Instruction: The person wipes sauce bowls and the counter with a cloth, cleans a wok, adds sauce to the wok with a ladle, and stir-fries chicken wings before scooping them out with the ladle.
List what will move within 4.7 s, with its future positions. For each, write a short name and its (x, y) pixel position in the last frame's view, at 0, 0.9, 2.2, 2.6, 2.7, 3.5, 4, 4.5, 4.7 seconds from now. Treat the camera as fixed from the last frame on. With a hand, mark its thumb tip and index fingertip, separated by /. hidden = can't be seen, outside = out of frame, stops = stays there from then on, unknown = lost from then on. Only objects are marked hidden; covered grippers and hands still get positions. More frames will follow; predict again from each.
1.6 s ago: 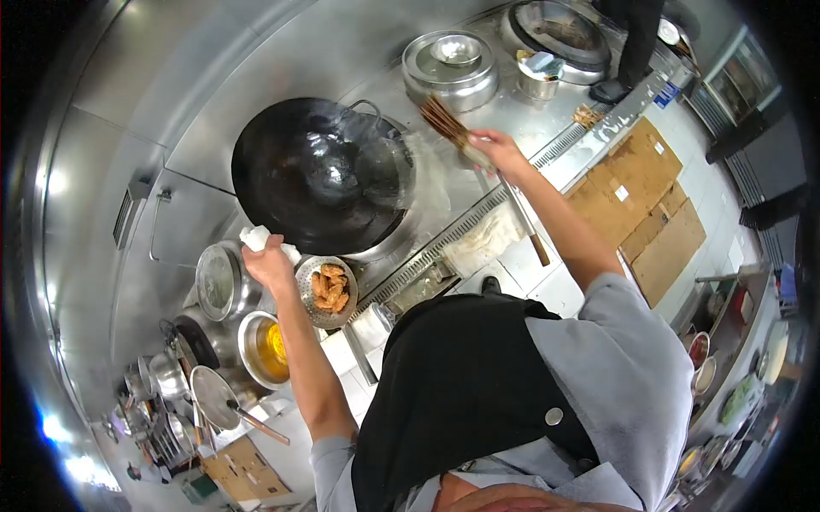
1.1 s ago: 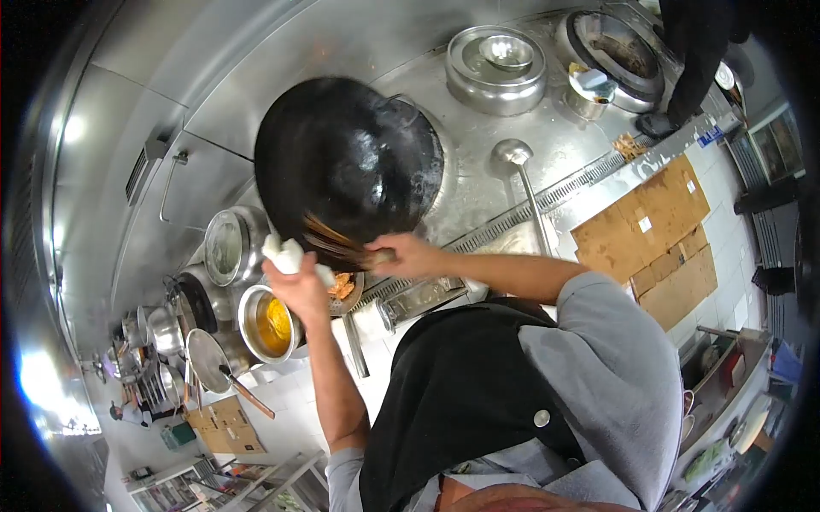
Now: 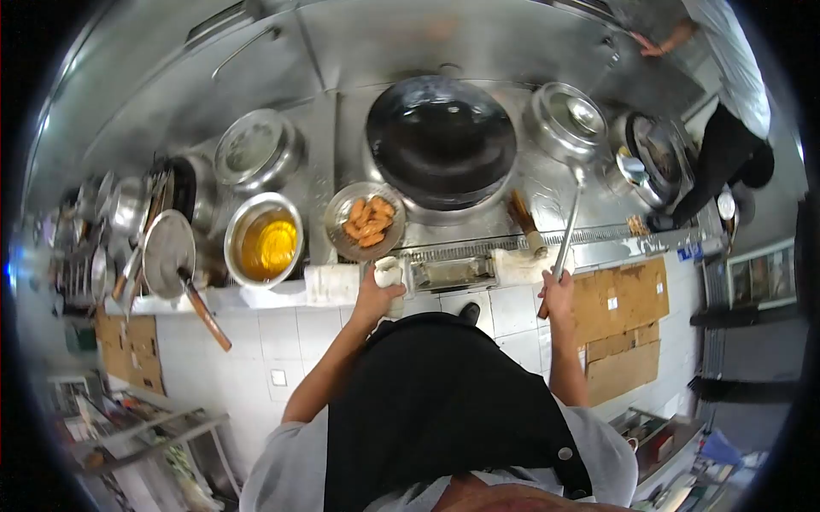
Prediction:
black wok: (441, 141) (459, 163) hidden hidden hidden (455, 237) stops
long steel ladle with wooden grip: (568, 233) (525, 468) outside outside outside outside outside stops
folded white cloth: (388, 274) (424, 189) (433, 450) (461, 480) (460, 477) outside outside stops
left hand: (400, 280)/(393, 264) (439, 175)/(444, 178) (432, 456)/(432, 448) (456, 483)/(462, 477) (454, 481)/(461, 474) outside outside stops
right hand: (543, 271)/(547, 268) (469, 460)/(466, 462) outside outside outside outside outside outside outside

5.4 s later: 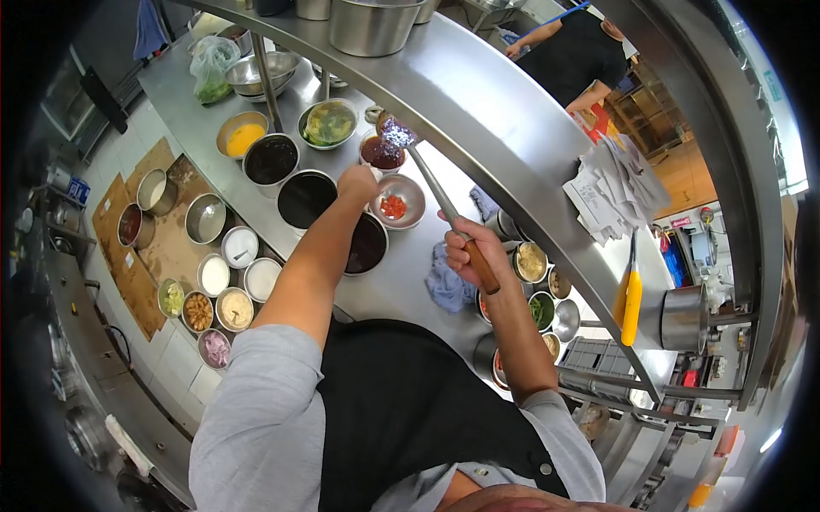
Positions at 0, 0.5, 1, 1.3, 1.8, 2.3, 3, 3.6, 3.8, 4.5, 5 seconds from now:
long steel ladle with wooden grip: (438, 195) (441, 189) (447, 246) (366, 328) (178, 482) (149, 500) (142, 483) (156, 497) (159, 499) (160, 490) (160, 490)
folded white cloth: (373, 174) (358, 174) (340, 178) (247, 307) outside outside outside outside outside (164, 492) (244, 443)
small steel chili bowl: (397, 202) (396, 179) (379, 166) (270, 282) outside outside hidden hidden hidden (147, 488) (390, 321)
left hand: (381, 189)/(365, 178) (371, 176)/(363, 177) (355, 174)/(345, 175) (250, 298)/(244, 285) outside outside outside outside outside (164, 486)/(153, 477) (253, 442)/(245, 438)
right hand: (458, 217)/(441, 213) (464, 213)/(445, 208) (483, 296)/(460, 281) (429, 404)/(402, 375) (196, 507)/(194, 501) outside/(155, 509) (137, 475)/(129, 480) (157, 500)/(147, 502) (159, 501)/(150, 503) (158, 464)/(162, 458) (407, 334)/(401, 329)

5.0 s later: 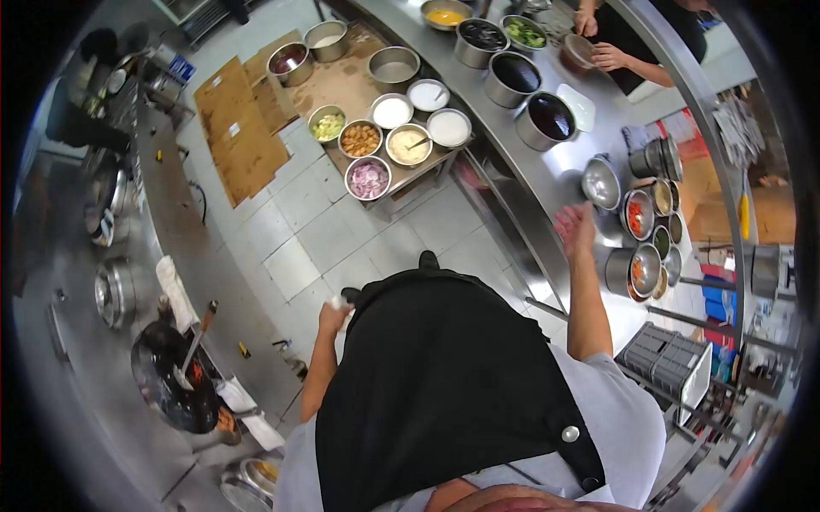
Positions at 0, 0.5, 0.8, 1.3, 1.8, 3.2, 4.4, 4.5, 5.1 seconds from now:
black wok: (173, 378) (173, 378) (173, 378) (173, 378) (173, 378) (181, 379) (161, 391) stops
long steel ladle with wooden grip: (195, 346) (195, 346) (195, 346) (195, 346) (195, 346) (195, 346) (143, 356) (149, 355) (140, 350)
folded white cloth: (338, 305) (338, 371) (391, 400) (292, 389) (211, 380) (210, 385) (250, 419) (247, 424) (198, 449)
handful of fried garlic cloves: (360, 140) (353, 141) (360, 137) (357, 136) (370, 116) (172, 347) (150, 392) stops
perforated steel strainer: (227, 425) (227, 425) (227, 425) (227, 425) (227, 425) (227, 425) (227, 417) (225, 418) (196, 456)
fried chicken wings: (225, 420) (225, 420) (225, 420) (225, 420) (225, 420) (225, 420) (215, 423) (212, 425) (166, 456)
left hand: (352, 304)/(340, 300) (350, 366)/(341, 364) (391, 391)/(387, 388) (290, 382)/(291, 381) (203, 392)/(204, 373) (200, 382)/(203, 380) (238, 419)/(246, 414) (236, 424)/(240, 415) (192, 442)/(196, 444)
right hand: (584, 202)/(572, 203) (349, 142)/(352, 141) (347, 142)/(349, 140) (342, 144)/(346, 143) (353, 113)/(353, 114) (156, 348)/(151, 346) (149, 367)/(144, 364) (150, 362)/(142, 361) (136, 357)/(131, 354)

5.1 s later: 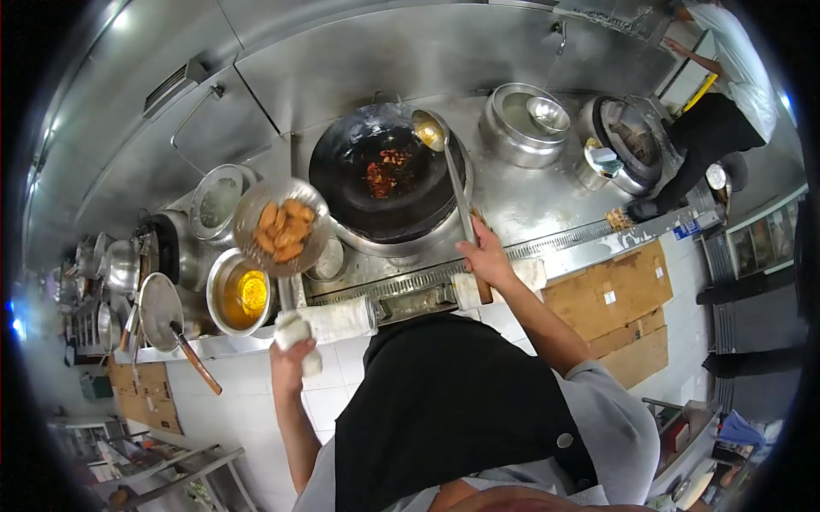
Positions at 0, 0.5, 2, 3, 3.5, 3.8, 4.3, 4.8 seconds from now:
long steel ladle with wooden grip: (457, 195) (445, 195) (427, 198) (443, 215) (450, 209) stops
folded white cloth: (297, 338) (326, 303) (367, 260) (373, 328) hidden hidden hidden hidden
perforated steel strainer: (282, 227) (270, 211) (319, 258) stops
fried chicken wings: (284, 229) (407, 167) (390, 145) (380, 165) stops
shiny steel water scoop: (547, 115) (547, 115) (547, 115) (547, 115) (547, 115) (535, 96) (526, 103) (526, 103)
left hand: (311, 340)/(305, 325) (345, 301)/(326, 293) (374, 249)/(372, 248) (380, 334)/(382, 326) unknown
right hand: (460, 242)/(465, 214) (470, 233)/(472, 201) (451, 243)/(449, 212) (479, 238)/(475, 224) (526, 122)/(525, 119) (525, 144)/(523, 136) (514, 123)/(508, 128) (512, 178)/(513, 173)

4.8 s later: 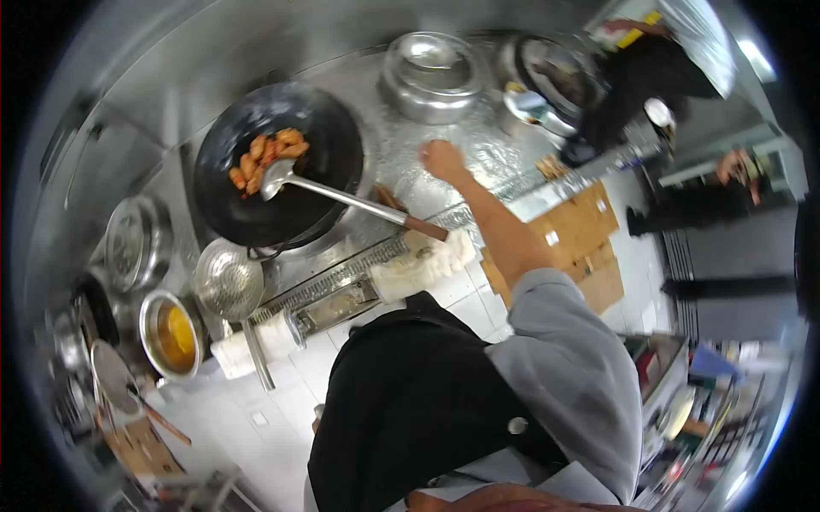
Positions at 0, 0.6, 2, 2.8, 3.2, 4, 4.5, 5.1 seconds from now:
black wok: (278, 166) (278, 166) (275, 207) (276, 170) stops
long steel ladle with wooden grip: (352, 201) (344, 186) (337, 227) (363, 271) (323, 201) (319, 216) (326, 219) (361, 250)
folded white cloth: hidden (267, 342) (293, 328) (256, 256) (270, 318) (256, 313) (252, 258) (254, 278)
fried chicken wings: (266, 159) (266, 159) (242, 153) (231, 205) stops
right hand: (417, 147)/(418, 140) (385, 246)/(379, 214) (387, 282)/(373, 241) (396, 330)/(385, 297) (354, 264)/(348, 222) (340, 267)/(336, 232) (348, 276)/(352, 241) (392, 308)/(387, 280)

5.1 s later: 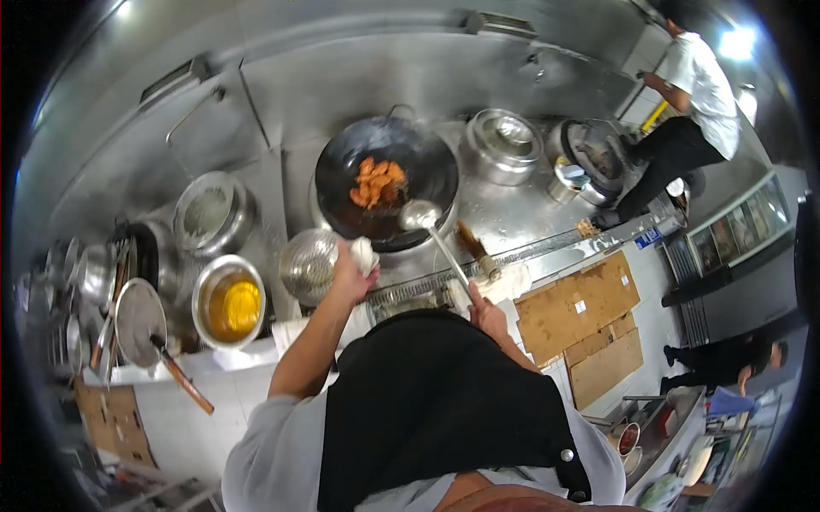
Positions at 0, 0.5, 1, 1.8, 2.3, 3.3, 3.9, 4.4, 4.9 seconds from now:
black wok: (386, 183) (387, 189) (383, 197) (388, 182) (382, 179) (382, 214) (384, 192) (387, 178) (387, 178)
long steel ladle with wooden grip: (450, 260) (430, 257) (437, 250) (433, 219) (440, 257) (440, 232) (440, 228) (442, 207) (418, 221)
folded white cloth: (363, 256) (376, 245) (367, 269) (370, 252) (366, 238) (364, 305) (368, 269) (362, 285) (357, 294)
fried chicken wings: (378, 183) (378, 183) (389, 165) (382, 173) (379, 182) (393, 155) (389, 149) (374, 174) (373, 189)
left hand: (340, 236)/(367, 242) (383, 230)/(385, 232) (375, 257)/(373, 258) (380, 244)/(377, 245) (372, 225)/(374, 231) (373, 287)/(373, 287) (374, 259)/(371, 260) (355, 266)/(362, 267) (360, 277)/(365, 279)
right hand: (472, 307)/(474, 280) (452, 281)/(448, 263) (471, 293)/(463, 267) (456, 255)/(451, 225) (469, 301)/(464, 268) (468, 276)/(465, 242) (466, 280)/(467, 246) (465, 244)/(462, 214) (447, 255)/(442, 227)

